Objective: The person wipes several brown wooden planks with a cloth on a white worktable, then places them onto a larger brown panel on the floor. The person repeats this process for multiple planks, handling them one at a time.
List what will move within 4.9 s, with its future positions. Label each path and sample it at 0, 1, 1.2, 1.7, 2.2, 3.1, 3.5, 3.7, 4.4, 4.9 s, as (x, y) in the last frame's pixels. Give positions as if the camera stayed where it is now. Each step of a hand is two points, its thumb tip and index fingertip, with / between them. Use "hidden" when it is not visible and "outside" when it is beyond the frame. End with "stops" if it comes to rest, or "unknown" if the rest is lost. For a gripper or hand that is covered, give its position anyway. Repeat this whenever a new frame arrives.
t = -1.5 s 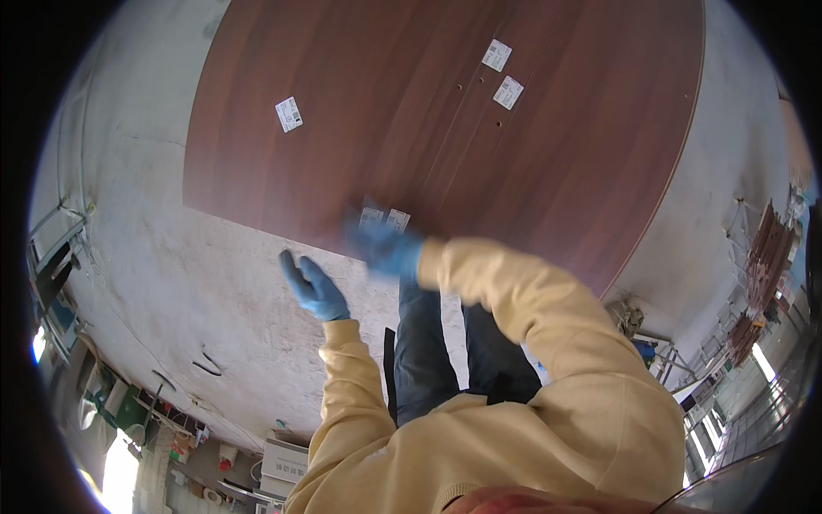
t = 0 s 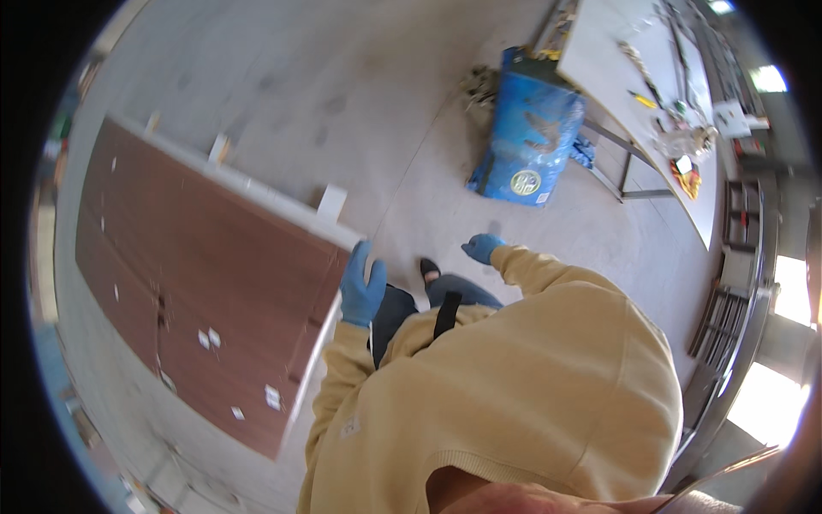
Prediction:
brown wooden plank with a label: hidden (688, 86) (688, 86) (688, 86) (688, 86) (688, 86) (688, 86) (686, 85) (684, 84) (685, 69)
left hand: (378, 264)/(365, 245) outside outside outside (609, 1)/outside (631, 27)/(637, 26) stops
right hand: (461, 248)/(470, 250) (473, 38)/(471, 45) outside/(491, 5) outside (640, 36)/(642, 38) (668, 56)/(671, 61) (678, 90)/(688, 99) (676, 93)/(688, 103) (677, 95)/(684, 103) (682, 74)/(684, 78)

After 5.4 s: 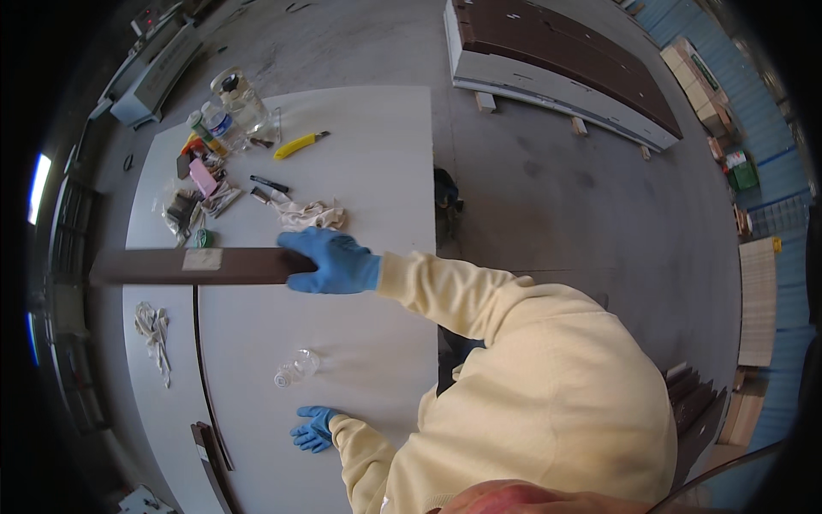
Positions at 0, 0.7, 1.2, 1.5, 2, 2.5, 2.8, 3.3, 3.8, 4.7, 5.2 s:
brown wooden plank with a label: (205, 266) (516, 127) (532, 95) (527, 73) (482, 25) (466, 16) (461, 23) (462, 29) (463, 33) (463, 32) (460, 22)
left hand: (302, 411)/(295, 435) (360, 403)/(342, 412) (515, 110)/(520, 113) (516, 80)/(517, 85) (474, 28)/(472, 33) (464, 21)/(461, 24) (459, 28)/(456, 30) (461, 33)/(457, 35) (462, 38)/(457, 38) (463, 38)/(460, 39) (460, 28)/(455, 30)
right hand: (293, 284)/(283, 240) (527, 155)/(496, 164) (555, 127)/(532, 137) (544, 97)/(523, 106) (503, 63)/(497, 66) (491, 58)/(488, 62) (490, 67)/(488, 72) (473, 61)/(470, 66) (469, 60)/(466, 66) (468, 64)/(464, 68) (476, 56)/(473, 60)

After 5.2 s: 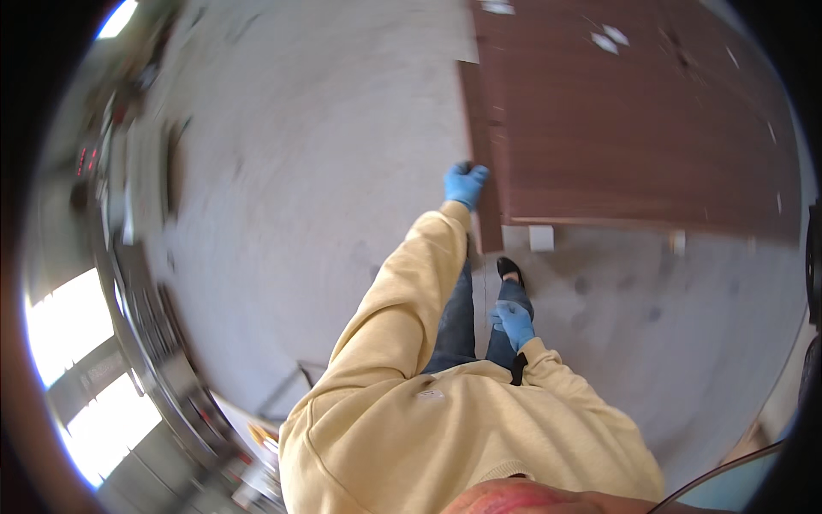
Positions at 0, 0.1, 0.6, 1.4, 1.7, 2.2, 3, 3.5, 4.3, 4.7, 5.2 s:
brown wooden plank with a label: (480, 154) (474, 160) (358, 411) outside outside outside outside outside outside outside outside
left hand: (483, 167)/(474, 162) (479, 180)/(468, 175) (409, 421)/(399, 410) outside outside outside outside outside outside outside outside
right hand: (498, 303)/(494, 304) (508, 286)/(502, 288) (439, 420)/(419, 396) outside outside outside outside outside outside outside outside

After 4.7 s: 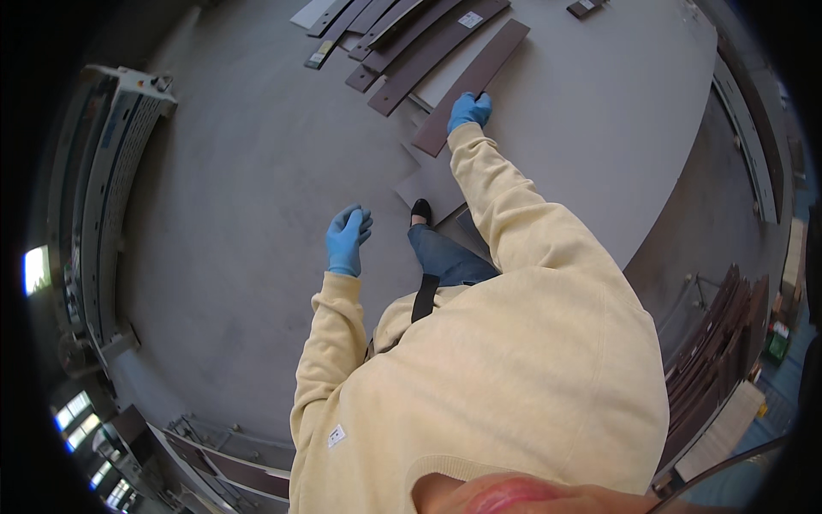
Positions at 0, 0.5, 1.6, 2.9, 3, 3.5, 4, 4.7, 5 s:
brown wooden plank with a label: (470, 85) (465, 82) (464, 70) (446, 54) stops
brown wooden plank with a label and holes: (434, 54) (434, 54) (447, 56) (546, 105) (577, 179) (632, 341) (690, 327) (734, 159) (721, 105)
small dark flat scraper: hidden hidden hidden (545, 143) (572, 176) (634, 277) (658, 337) hidden hidden
left hand: (356, 215)/(357, 210) (379, 123)/(381, 124) (395, 120)/(404, 125) (436, 176)/(447, 175) (454, 220)/(466, 221) (574, 358)/(605, 318) (646, 339)/(662, 308) (720, 185)/(718, 157) (714, 126)/(709, 101)
right hand: (470, 94)/(479, 93) (456, 103)/(467, 99) (461, 99)/(474, 95) (552, 145)/(535, 131) (573, 190)/(561, 175) (628, 339)/(622, 325) (670, 344)/(663, 327) (684, 287)/(676, 288) (726, 172)/(723, 173)

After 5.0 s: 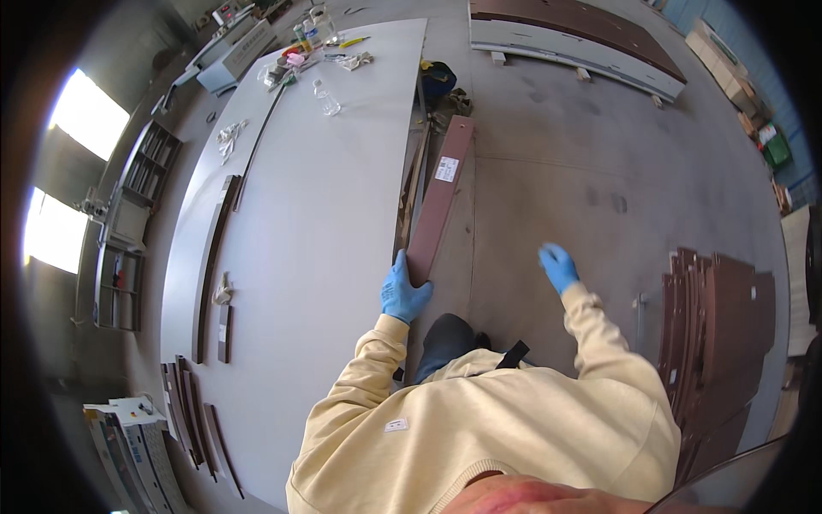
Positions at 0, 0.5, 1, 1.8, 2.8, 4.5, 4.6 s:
brown wooden plank with a label and holes: (438, 199) (406, 119) (399, 103) (402, 101) (408, 110) (399, 85) (398, 84)
crumpled off-white wiping cloth: (353, 60) (353, 60) (358, 48) (384, 88) (412, 48) (402, 51) (395, 55)
left hand: (428, 283)/(400, 249) (403, 175)/(382, 155) (400, 139)/(378, 126) (399, 140)/(380, 127) (397, 144)/(381, 132) (389, 93)/(405, 103) (386, 91)/(406, 99)
right hand: (540, 252)/(543, 246) (418, 89)/(418, 80) (370, 62)/(360, 56) (397, 99)/(390, 97) (414, 53)/(417, 56) (413, 60)/(413, 61) (409, 70)/(406, 69)

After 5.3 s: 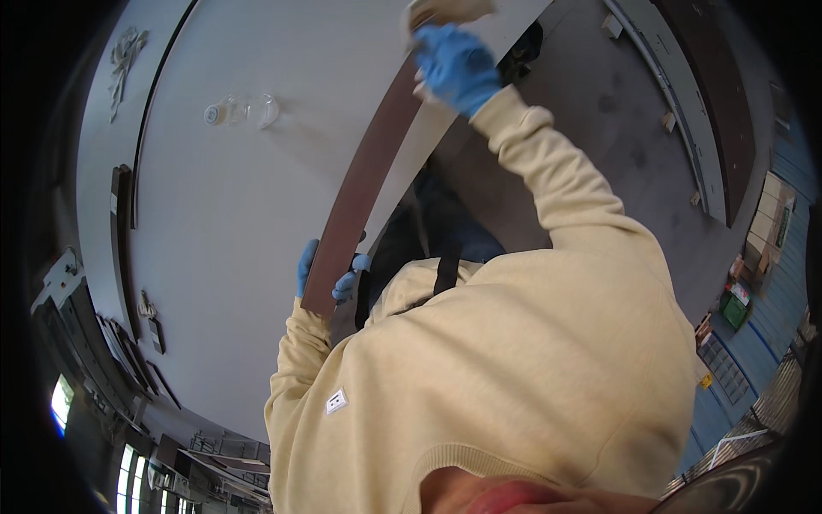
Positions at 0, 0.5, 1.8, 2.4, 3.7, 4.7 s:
brown wooden plank with a label and holes: (366, 171) (370, 169) (373, 191) (409, 104) (370, 177) (361, 225)
crumpled off-white wiping cloth: (437, 18) (439, 11) (475, 12) (428, 133) (343, 152) (441, 30)
left hand: (310, 237)/(360, 231) (308, 245)/(349, 240) (310, 269)/(350, 261) (410, 229)/(376, 185) (363, 256)/(328, 226) (344, 280)/(368, 263)
right hand: (421, 65)/(425, 59) (446, 16)/(449, 20) (468, 20)/(473, 22) (398, 76)/(402, 59) (345, 147)/(355, 137) (435, 14)/(440, 20)

